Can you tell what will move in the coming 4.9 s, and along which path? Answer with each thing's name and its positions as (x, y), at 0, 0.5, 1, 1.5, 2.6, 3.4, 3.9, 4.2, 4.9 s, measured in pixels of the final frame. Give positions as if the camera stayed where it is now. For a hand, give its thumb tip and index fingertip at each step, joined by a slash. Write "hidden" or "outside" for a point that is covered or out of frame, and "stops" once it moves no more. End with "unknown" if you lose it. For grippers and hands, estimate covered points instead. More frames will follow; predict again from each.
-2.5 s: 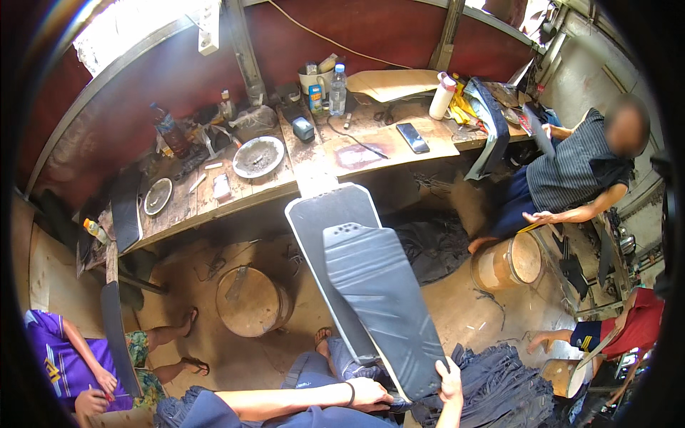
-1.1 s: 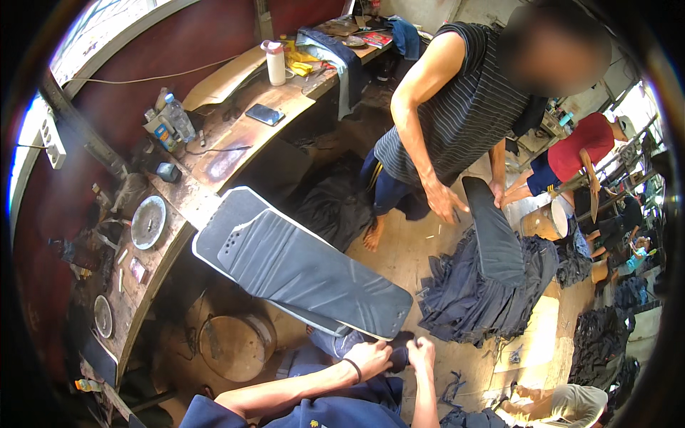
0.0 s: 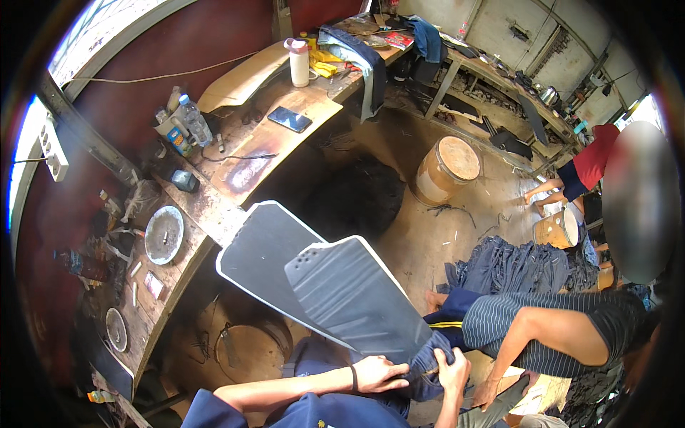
dark gray ridged template board: (355, 296) (310, 297) (285, 287) (379, 270) hidden hidden hidden hidden hidden
dark blue denim jeans: (426, 364) (384, 387) hidden hidden (538, 325) (463, 239) (475, 245) (466, 257) (443, 245)
left hand: (405, 385)/(399, 375) (300, 361)/(294, 351) (213, 264)/(219, 236) (267, 258)/(233, 219) (404, 239)/(395, 218) (354, 209)/(361, 200) (367, 228)/(367, 222) (360, 240)/(360, 244) (367, 252)/(367, 250)
right hand: (436, 349)/(448, 359) (418, 352)/(442, 368) (441, 354)/(468, 340) unknown

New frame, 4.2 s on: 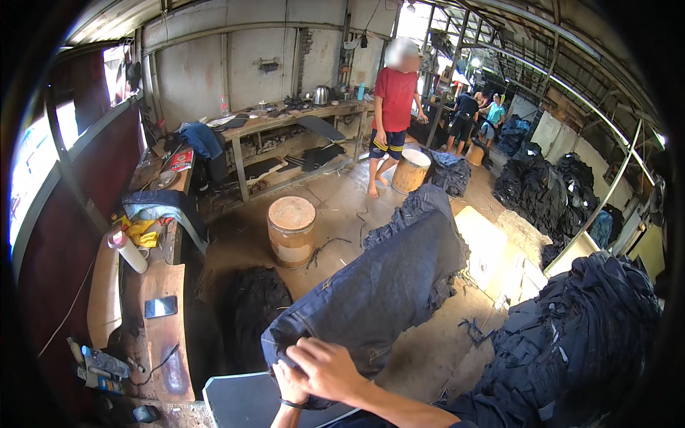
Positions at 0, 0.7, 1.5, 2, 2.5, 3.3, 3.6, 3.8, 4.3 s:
dark blue denim jeans: (359, 300) (339, 303) (356, 325) (360, 343) (347, 368) (323, 396) (318, 398) (318, 394) (327, 388)
left hand: (290, 356)/(293, 357) (302, 357)/(301, 355) (319, 372)/(314, 365) (344, 365)/(335, 351) (288, 384)/(284, 367) (281, 418)/(282, 407) (219, 422)/(210, 417) (307, 396)/(274, 387) (317, 402)/(279, 389)
right hand: (285, 368)/(292, 360) (354, 348)/(370, 350) (381, 354)/(381, 364) (395, 359)/(389, 360) (385, 391)/(383, 390) (362, 406)/(358, 408) (353, 408)/(351, 413) (353, 418)/(360, 425) (371, 323)/(376, 319)

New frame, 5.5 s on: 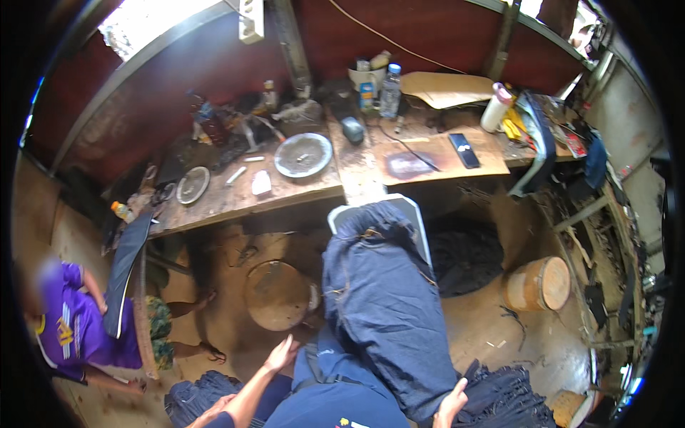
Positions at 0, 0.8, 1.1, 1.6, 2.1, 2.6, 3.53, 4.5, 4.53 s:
dark blue denim jeans: (385, 310) (392, 303) (391, 301) (392, 314) (390, 315) (381, 304) (383, 304) (378, 270) (378, 270)
left hand: (298, 338)/(305, 350) (346, 272)/(337, 275) (336, 272)/(337, 281) (333, 260)/(322, 274) (342, 251)/(322, 262) (327, 260)/(323, 275) (334, 253)/(321, 267) (387, 286)/(401, 264) (387, 283)/(399, 265)
right hand: (466, 378)/(446, 393) (454, 382)/(448, 390) (451, 383)/(443, 396) (431, 332)/(436, 341) (437, 330)/(435, 338) (438, 337)/(436, 345) (444, 298)/(454, 290) (395, 296)/(420, 287) (395, 295)/(420, 287)

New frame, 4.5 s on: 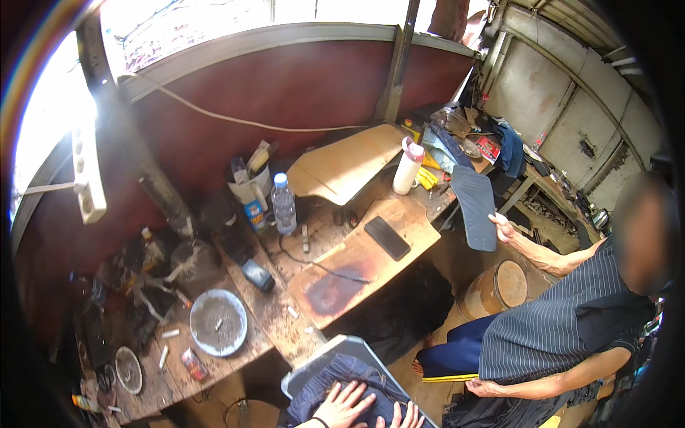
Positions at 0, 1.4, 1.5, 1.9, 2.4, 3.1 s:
tan wooden template board: (342, 164) (342, 136) (341, 132) (340, 151) (340, 141) (338, 156)
left hand: (370, 418)/(371, 395) (338, 140)/(339, 144) (339, 134)/(339, 138) (330, 173)/(327, 182) (327, 155)/(324, 166) (317, 183)/(317, 191)
right hand: (380, 417)/(400, 403) (380, 416)/(401, 403) (379, 416)/(401, 403) (378, 415)/(400, 403) (379, 416)/(400, 404) (576, 409)/(582, 412)

